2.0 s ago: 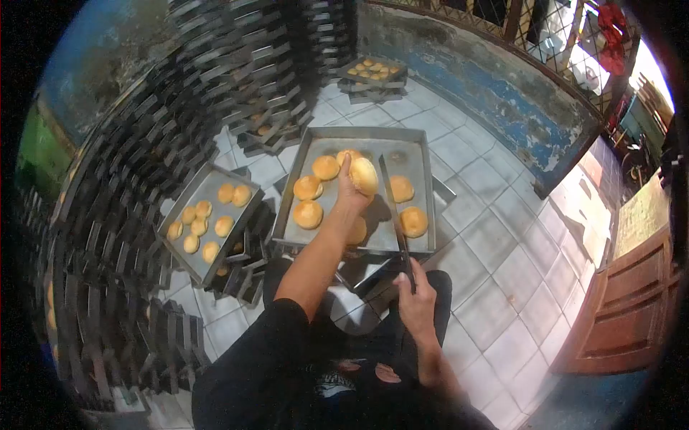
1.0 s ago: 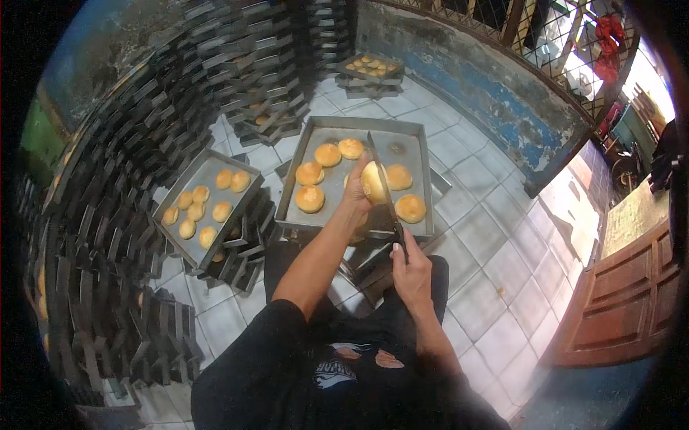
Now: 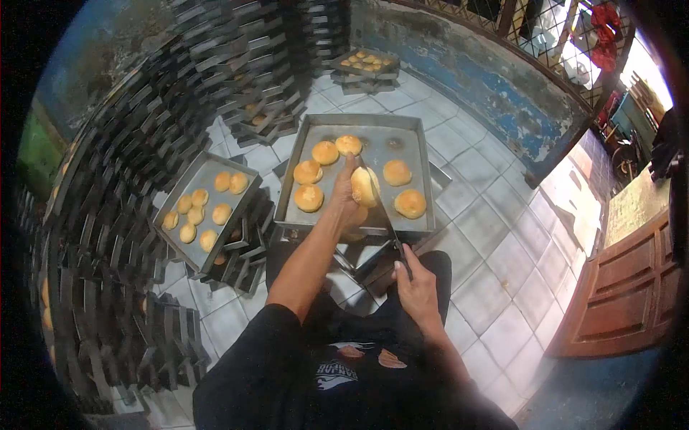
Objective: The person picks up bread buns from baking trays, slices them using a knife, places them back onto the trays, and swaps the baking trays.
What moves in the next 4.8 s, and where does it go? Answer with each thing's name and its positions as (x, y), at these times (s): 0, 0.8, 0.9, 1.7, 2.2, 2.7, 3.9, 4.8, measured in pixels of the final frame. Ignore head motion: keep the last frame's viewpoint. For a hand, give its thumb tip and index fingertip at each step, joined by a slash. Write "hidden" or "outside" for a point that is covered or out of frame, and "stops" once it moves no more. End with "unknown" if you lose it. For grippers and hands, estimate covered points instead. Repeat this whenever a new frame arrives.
long knife with black handle: (385, 218) (389, 205) (388, 208) (391, 224) (409, 218) (442, 247) (419, 235) (422, 241)
metal baking tray of buns: (356, 172) (356, 172) (356, 172) (356, 172) (356, 172) (361, 173) (199, 196) (199, 201)
round golden bun: (365, 187) (381, 193) (376, 189) (371, 181) (380, 151) (397, 139) (175, 176) (175, 190)
round golden bun: hidden hidden hidden hidden hidden hidden (341, 229) (358, 228)
left hand: (348, 153)/(365, 162) (369, 162)/(384, 173) (362, 156)/(377, 170) (351, 150)/(370, 161) (353, 126)/(375, 133) (310, 168)/(290, 161) (216, 236)/(215, 247) (373, 221)/(370, 209)
right hand: (398, 261)/(404, 242) (394, 230)/(398, 214) (395, 236)/(399, 218) (402, 260)/(407, 243) (414, 259)/(418, 242) (438, 292)/(444, 280) (418, 281)/(422, 267) (423, 284)/(427, 273)

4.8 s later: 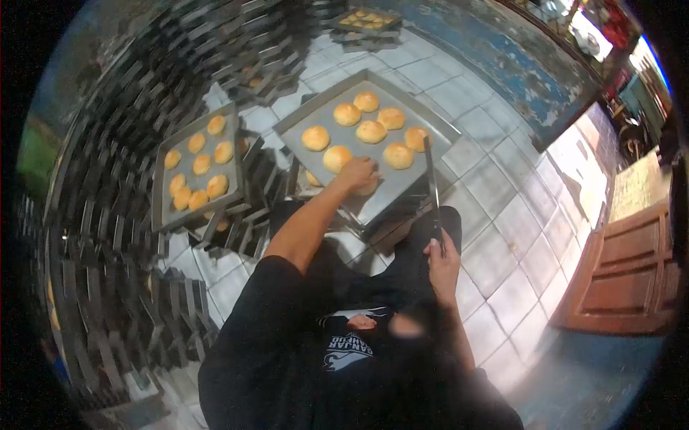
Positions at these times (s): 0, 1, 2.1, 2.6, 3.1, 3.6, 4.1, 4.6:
long knife with black handle: (434, 196) (433, 194) (359, 192) (336, 188) (341, 187) (338, 178) (342, 184) (341, 197)
round golden bun: (365, 183) (356, 193) (331, 172) (311, 167) (311, 165) (326, 170) (336, 176) (325, 177)
left hand: (381, 175)/(377, 163) (366, 178)/(357, 176) (310, 150)/(329, 154) (291, 148)/(308, 149) (291, 143)/(306, 146) (307, 148)/(321, 148) (310, 152)/(329, 154) (300, 151)/(320, 152)
right hand: (435, 242)/(439, 230) (435, 238)/(438, 224) (380, 246)/(385, 229) (356, 238)/(362, 220) (358, 237)/(365, 220) (358, 225)/(363, 208) (356, 215)/(361, 198) (362, 239)/(364, 218)

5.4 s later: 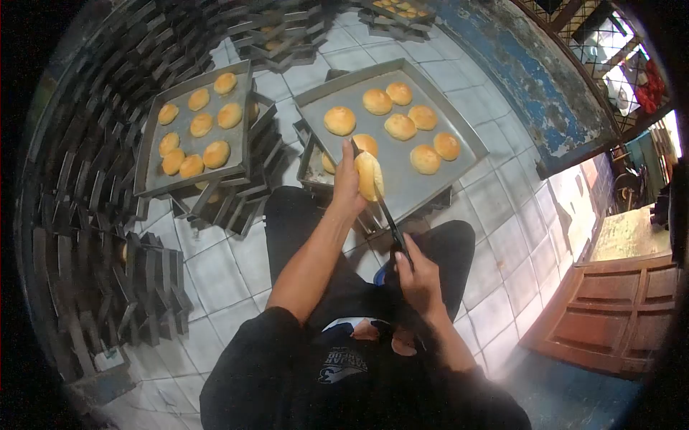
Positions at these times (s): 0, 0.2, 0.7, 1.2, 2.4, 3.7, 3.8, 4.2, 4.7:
long knife with black handle: (382, 206) (388, 197) (390, 195) (465, 226) (406, 194) (415, 190) (420, 178) (420, 180) (423, 189)
round golden bun: (369, 176) (384, 183) (385, 183) (394, 195) stops
round golden bun: (365, 145) (365, 145) (365, 145) (370, 150) (374, 149) (388, 161) (397, 170) (396, 170) (401, 175)
left hand: (343, 141)/(367, 149) (361, 152)/(385, 160) (363, 155)/(385, 161) (373, 140)/(375, 146) (354, 122)/(373, 128) (378, 134)/(389, 141) (389, 140)/(399, 149) (388, 142)/(399, 149) (402, 149)/(404, 154)
right hand: (401, 257)/(404, 236) (399, 240)/(403, 219) (399, 233)/(404, 212) (460, 276)/(462, 263) (417, 246)/(422, 226) (430, 245)/(432, 226) (433, 230)/(435, 210) (430, 230)/(433, 210) (433, 238)/(435, 220)

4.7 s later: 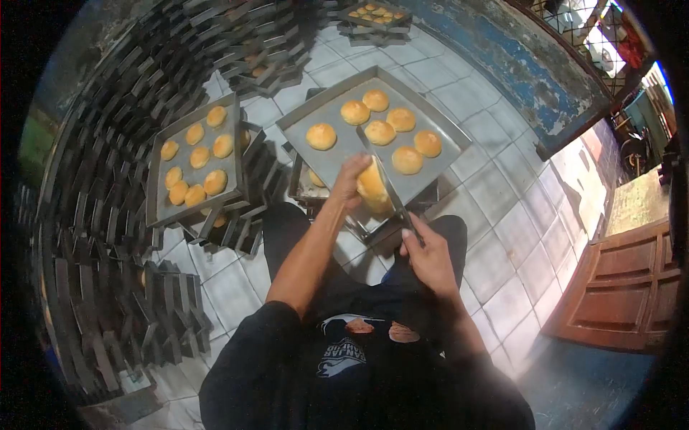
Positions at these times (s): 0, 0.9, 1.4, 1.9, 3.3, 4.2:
long knife with black handle: (390, 188) (385, 194) (384, 195) (381, 191) (417, 231) (382, 174)
round golden bun: (371, 178) (368, 180) (370, 180) (375, 179) (343, 162) (343, 162)
left hand: (368, 154)/(372, 159) (370, 156)/(372, 149) (369, 154)/(372, 149) (374, 153)/(376, 149) (332, 127)/(326, 130) (309, 120)/(327, 120)
right hand: (405, 234)/(407, 216) (401, 240)/(400, 222) (395, 236)/(397, 217) (391, 226)/(393, 208) (439, 275)/(436, 265) (399, 230)/(400, 210)

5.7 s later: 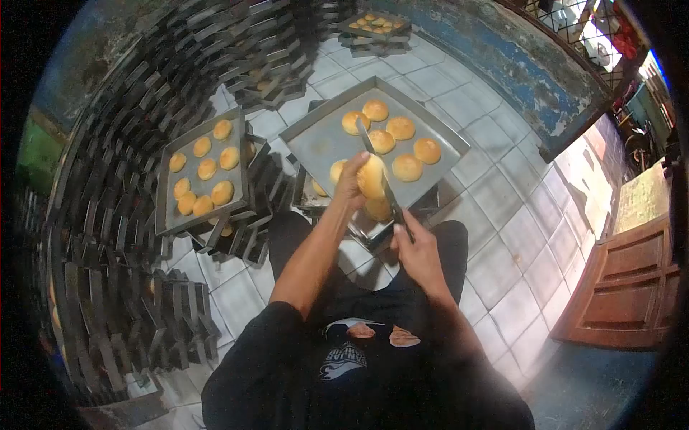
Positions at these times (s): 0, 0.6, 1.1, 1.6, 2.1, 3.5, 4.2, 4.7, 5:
long knife with black handle: (383, 181) (380, 184) (377, 189) (369, 183) (379, 212) (409, 175) (379, 196) (380, 199) (385, 203)
round golden bun: (372, 176) (376, 182) (375, 184) (368, 168) (326, 150) (314, 156) stops
round golden bun: (355, 123) (355, 123) (355, 123) (355, 123) (355, 123) (336, 138) (349, 155) (350, 162) (349, 168)
left hand: (366, 153)/(370, 154) (376, 162)/(378, 152) (372, 157)/(375, 154) (349, 146)/(364, 151) (312, 127)/(317, 130) (314, 126)/(331, 125) (326, 133)/(344, 138) (334, 140)/(347, 142) (333, 143)/(345, 144)
right hand: (397, 229)/(401, 207) (392, 218)/(394, 198) (387, 222)/(390, 204) (378, 215)/(379, 198) (406, 251)/(400, 237) (415, 234)/(414, 216) (396, 250)/(403, 230) (400, 254)/(405, 235) (408, 258)/(413, 238)

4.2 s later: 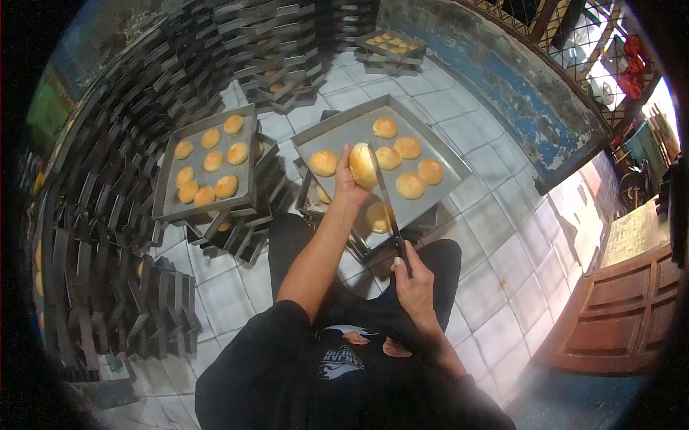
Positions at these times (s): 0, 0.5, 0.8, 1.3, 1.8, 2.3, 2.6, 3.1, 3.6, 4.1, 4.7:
long knife with black handle: (388, 206) (389, 209) (394, 213) (391, 209) (388, 219) (388, 215) (395, 183) (390, 205) stops
round golden bun: (363, 166) (363, 172) (362, 177) (369, 186) (367, 194) (369, 191) (378, 181) (370, 179) (382, 194) stops
left hand: (343, 142)/(359, 149) (350, 150)/(361, 153) (349, 152)/(359, 155) (369, 164)/(372, 165) (363, 171)/(369, 173) (367, 169)/(372, 172) (361, 162)/(375, 163) (358, 159)/(365, 161) (382, 182)/(380, 169) (388, 186)/(385, 168) (385, 177)/(380, 164)
right hand: (398, 259)/(406, 241) (403, 263)/(408, 246) (410, 267)/(416, 249) (405, 255)/(409, 236) (401, 262)/(405, 244) (402, 259)/(404, 242) (402, 221)/(403, 206) (398, 249)/(402, 230) (401, 243)/(404, 224) (401, 245)/(404, 228) (397, 236)/(397, 221)

